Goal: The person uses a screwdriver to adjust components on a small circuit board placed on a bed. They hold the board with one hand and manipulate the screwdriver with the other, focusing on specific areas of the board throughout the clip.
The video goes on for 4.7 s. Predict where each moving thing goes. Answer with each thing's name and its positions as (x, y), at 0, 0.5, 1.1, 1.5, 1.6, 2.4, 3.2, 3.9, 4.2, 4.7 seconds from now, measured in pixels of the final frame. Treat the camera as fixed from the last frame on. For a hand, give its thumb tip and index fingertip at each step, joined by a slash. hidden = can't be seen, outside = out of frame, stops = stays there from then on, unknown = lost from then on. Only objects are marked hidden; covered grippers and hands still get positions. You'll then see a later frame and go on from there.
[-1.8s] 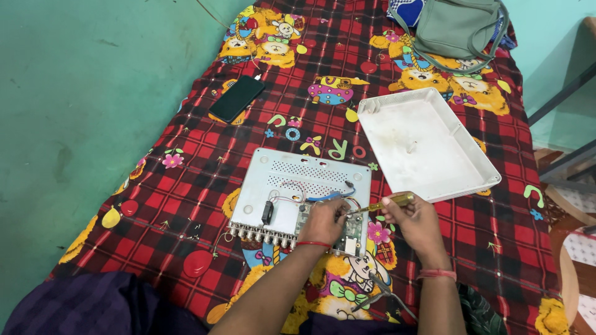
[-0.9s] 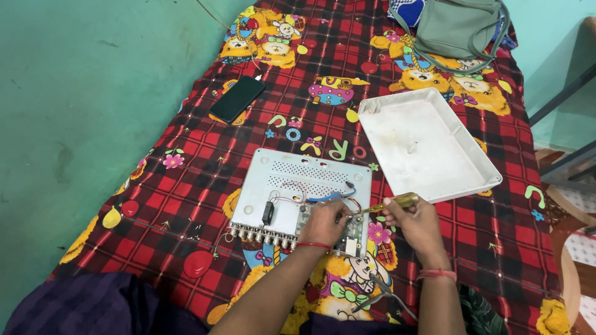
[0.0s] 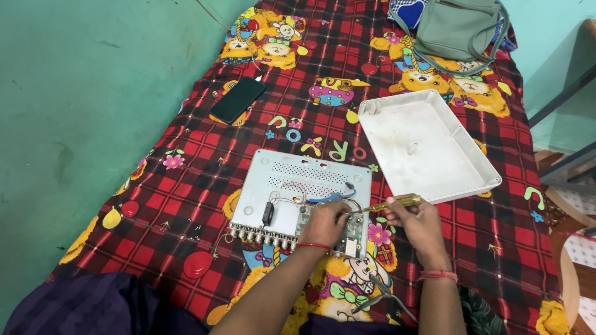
yellow-handled screwdriver: (386, 206) (385, 206) (384, 207) (384, 207) (384, 207) (385, 208) (403, 203) (418, 207) (389, 210) (378, 213)
left hand: (346, 215)/(348, 210) (348, 217)/(350, 212) (348, 216)/(348, 210) (348, 218)/(349, 214) (348, 217)/(348, 214) (348, 219)/(350, 213) (347, 218)/(350, 215) (361, 220)/(362, 216) (360, 219)/(359, 213) (363, 214)/(358, 210)
right hand: (390, 201)/(391, 203) (390, 201)/(391, 202) (389, 201)/(391, 205) (390, 205)/(388, 201) (389, 207)/(386, 202) (390, 203)/(390, 205) (409, 194)/(408, 198) (419, 190)/(408, 198) (376, 210)/(380, 213) (366, 217)/(372, 220)

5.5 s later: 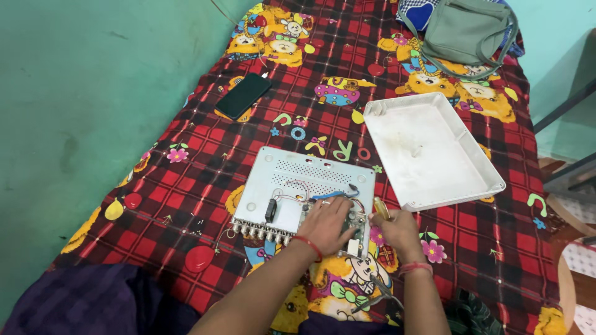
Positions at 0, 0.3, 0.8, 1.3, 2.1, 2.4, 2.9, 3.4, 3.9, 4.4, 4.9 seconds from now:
yellow-handled screwdriver: (383, 212) (379, 213) (376, 213) (379, 213) (377, 212) (376, 212) (376, 213) (378, 213) (377, 212) (407, 198) (392, 202)
left hand: (353, 230)/(348, 207) (362, 243)/(356, 207) (361, 248)/(357, 208) stops
right hand: (371, 216)/(375, 223) (368, 218)/(372, 220) (367, 219)/(374, 221) (369, 219)/(372, 226) (368, 220)/(373, 222) (367, 218)/(369, 225) (367, 219)/(369, 224) (370, 219)/(370, 224) (368, 219)/(374, 219) (395, 192)/(395, 202) (391, 190)/(398, 189)

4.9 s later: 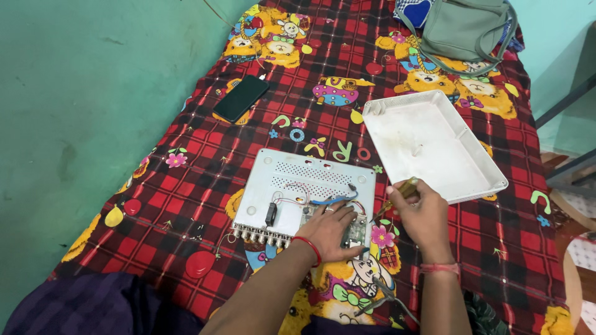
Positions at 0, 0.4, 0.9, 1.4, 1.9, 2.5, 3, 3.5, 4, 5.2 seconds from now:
yellow-handled screwdriver: (391, 202) (389, 201) (384, 204) stops
right hand: (390, 189)/(397, 188) (385, 191)/(392, 191) (381, 194)/(389, 193) (381, 194)/(387, 192) (372, 195)/(381, 196) (381, 198)/(386, 195) (383, 199)/(389, 195) (376, 199)/(382, 198) stops

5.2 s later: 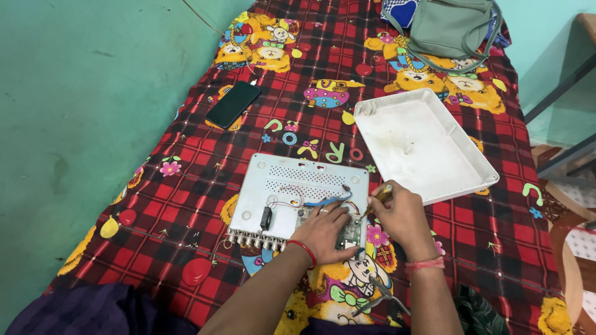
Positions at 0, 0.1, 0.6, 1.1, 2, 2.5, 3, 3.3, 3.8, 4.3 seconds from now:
right hand: (369, 199)/(377, 195) (370, 200)/(375, 195) (372, 201)/(377, 197) (371, 201)/(376, 196) (373, 199)/(379, 197) (370, 204)/(374, 200) (368, 200)/(374, 196) (372, 196)/(377, 188) (382, 188)/(376, 177) (373, 189)/(385, 187)

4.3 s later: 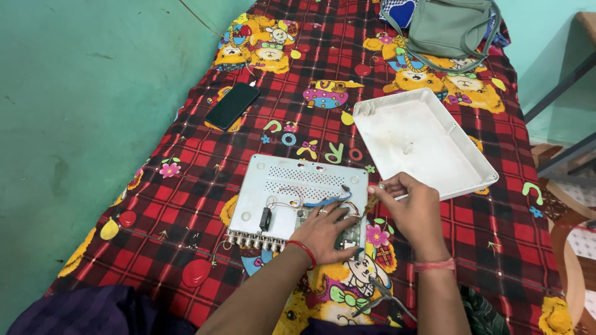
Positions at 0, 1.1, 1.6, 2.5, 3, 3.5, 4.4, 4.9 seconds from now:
right hand: (372, 189)/(385, 186) (381, 190)/(391, 187) (372, 191)/(375, 188) (365, 199)/(366, 192) (369, 187)/(369, 189) (370, 190)/(369, 186) (378, 182)/(369, 186) (368, 190)/(376, 189)

